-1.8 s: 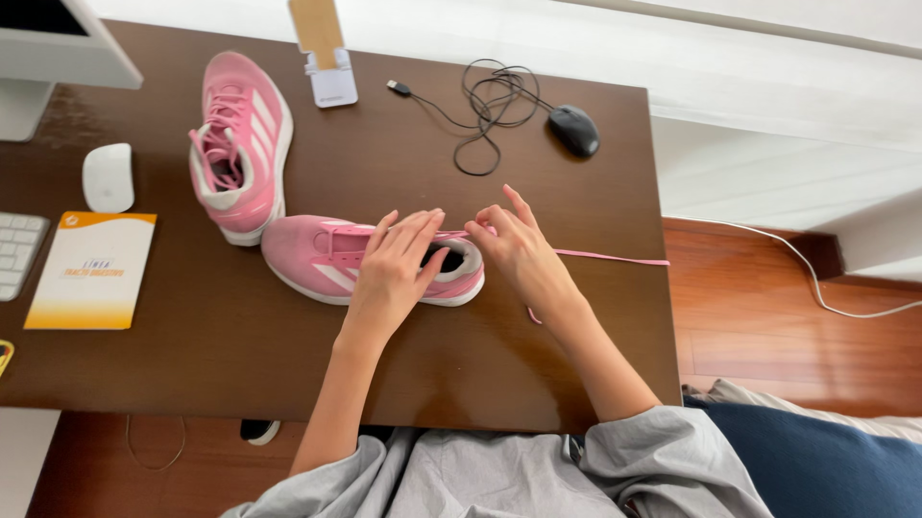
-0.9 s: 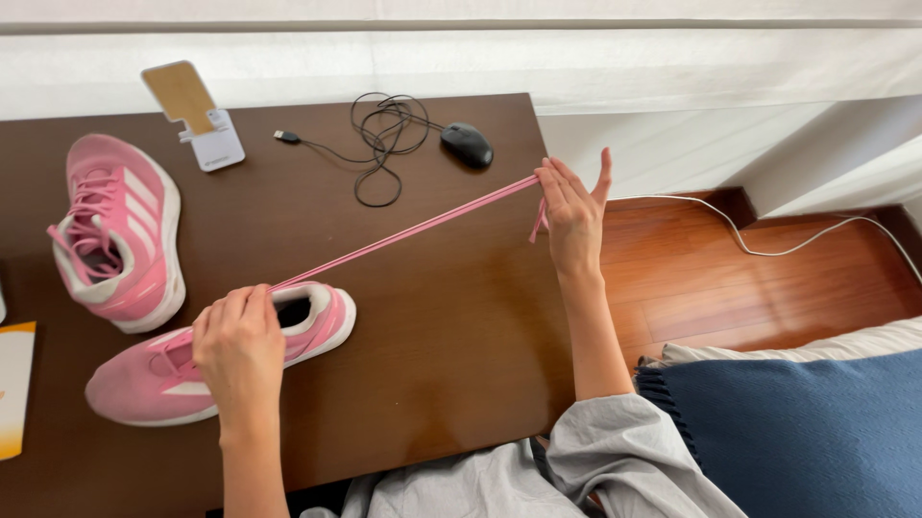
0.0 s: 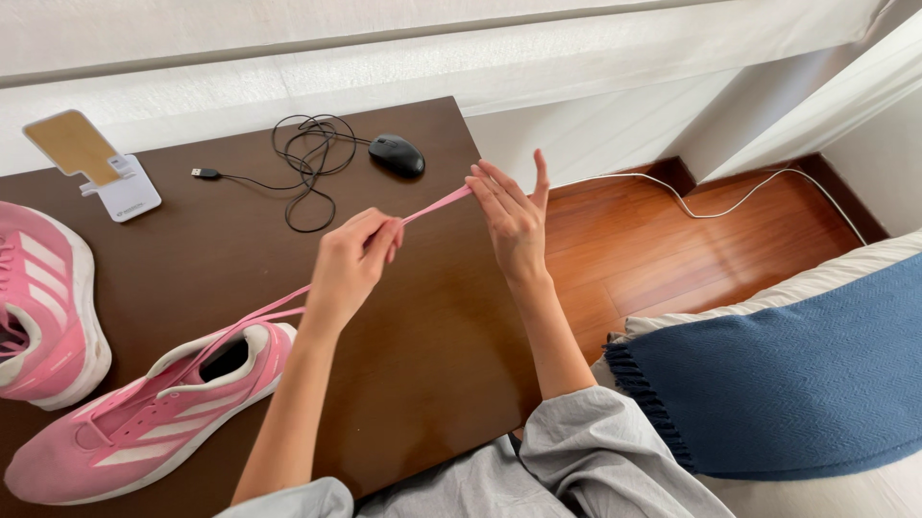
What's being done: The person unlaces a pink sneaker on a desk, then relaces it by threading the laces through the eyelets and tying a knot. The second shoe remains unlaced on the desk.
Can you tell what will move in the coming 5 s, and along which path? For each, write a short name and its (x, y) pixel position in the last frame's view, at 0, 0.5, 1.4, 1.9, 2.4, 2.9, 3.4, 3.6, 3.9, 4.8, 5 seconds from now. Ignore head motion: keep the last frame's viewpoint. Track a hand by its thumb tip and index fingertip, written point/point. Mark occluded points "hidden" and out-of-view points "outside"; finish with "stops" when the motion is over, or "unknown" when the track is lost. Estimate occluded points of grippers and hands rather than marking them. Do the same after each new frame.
pink sneaker with white stripes: (156, 413) (156, 413) (156, 413) (156, 413) (156, 413) (156, 413) (162, 431) stops
pink shoelace: (339, 273) (377, 320) (393, 349) (343, 338) (342, 338) (366, 318) (357, 357) (334, 372) (323, 372) stops
left hand: (394, 222)/(393, 241) (354, 337)/(351, 343) (410, 303)/(439, 302) (415, 311)/(424, 290) (414, 315)/(406, 258) (291, 361)/(280, 335) (121, 454)/(93, 462) (112, 446)/(88, 461) (97, 452)/(76, 459) (74, 453)/(57, 454) (76, 456)/(56, 456)
right hand: (477, 187)/(471, 176) (482, 217)/(480, 215) (424, 300)/(421, 306) (416, 286)/(409, 279) (434, 270)/(433, 260) (485, 229)/(486, 215) (221, 432)/(193, 427) (138, 457)/(118, 450) (122, 447)/(113, 439) (143, 425)/(103, 419) (136, 428)/(96, 424)

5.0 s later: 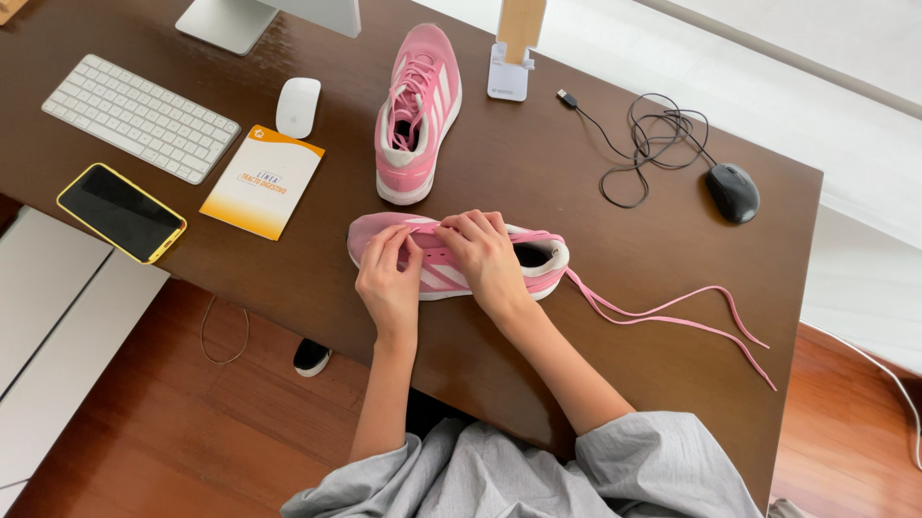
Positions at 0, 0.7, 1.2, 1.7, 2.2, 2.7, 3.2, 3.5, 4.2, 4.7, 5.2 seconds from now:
pink shoelace: (611, 312) (613, 311) (643, 313) (638, 310) (635, 308) (646, 310) (649, 315) (653, 312) (663, 308) (652, 305) (620, 232)
left hand: (409, 238)/(405, 229) (411, 238)/(408, 244) (430, 246)/(416, 231) (490, 275)/(487, 251) (474, 275)/(470, 257) (471, 272)/(458, 262) (475, 273)/(458, 253) (474, 273)/(458, 252) (477, 266)/(450, 233) (510, 246)/(515, 218) (506, 243)/(516, 216)
right hand: (451, 250)/(440, 229) (480, 256)/(484, 245) (512, 253)/(509, 251) (509, 257)/(506, 245) (518, 248)/(517, 245) (533, 242)/(531, 236) (552, 254)/(532, 225) (551, 257)/(534, 226) (553, 256)/(529, 225) (561, 246)/(549, 224) (653, 245)/(644, 217)

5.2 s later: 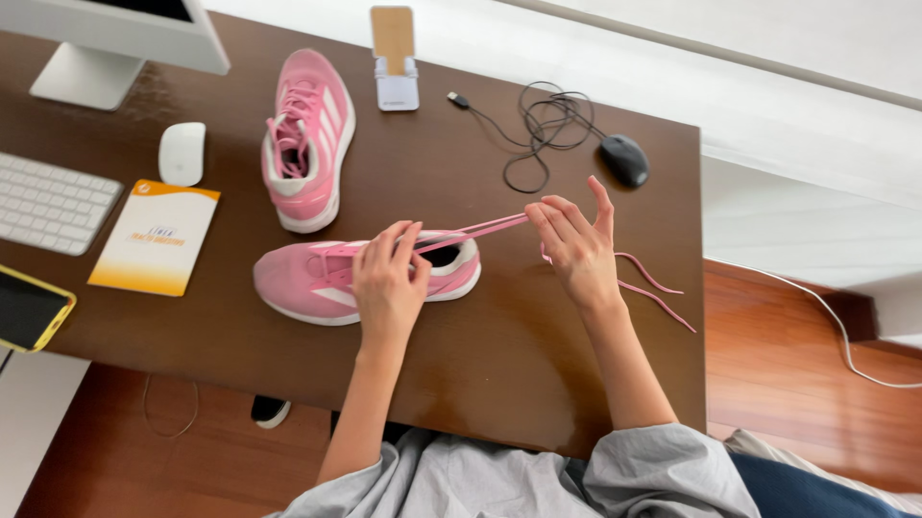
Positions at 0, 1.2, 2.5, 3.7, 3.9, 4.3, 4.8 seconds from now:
pink sneaker with white stripes: (366, 279) (407, 270) (438, 257) (425, 264) (418, 265) (407, 263) (390, 271)
pink shoelace: (516, 222) (621, 232) (660, 243) (637, 245) (635, 248) (596, 272) (582, 287)
left hand: (412, 253)/(414, 225) (492, 245)/(500, 228) (485, 242)/(487, 231) (498, 243)/(502, 226) (507, 251)/(516, 229) (511, 267)/(524, 235) (349, 264)/(333, 255)
right hand: (551, 228)/(534, 204) (754, 229)/(755, 217) (881, 260)/(883, 240) (840, 252)/(840, 238) (832, 247)/(835, 243) (703, 279)/(699, 275) (432, 243)/(426, 226)

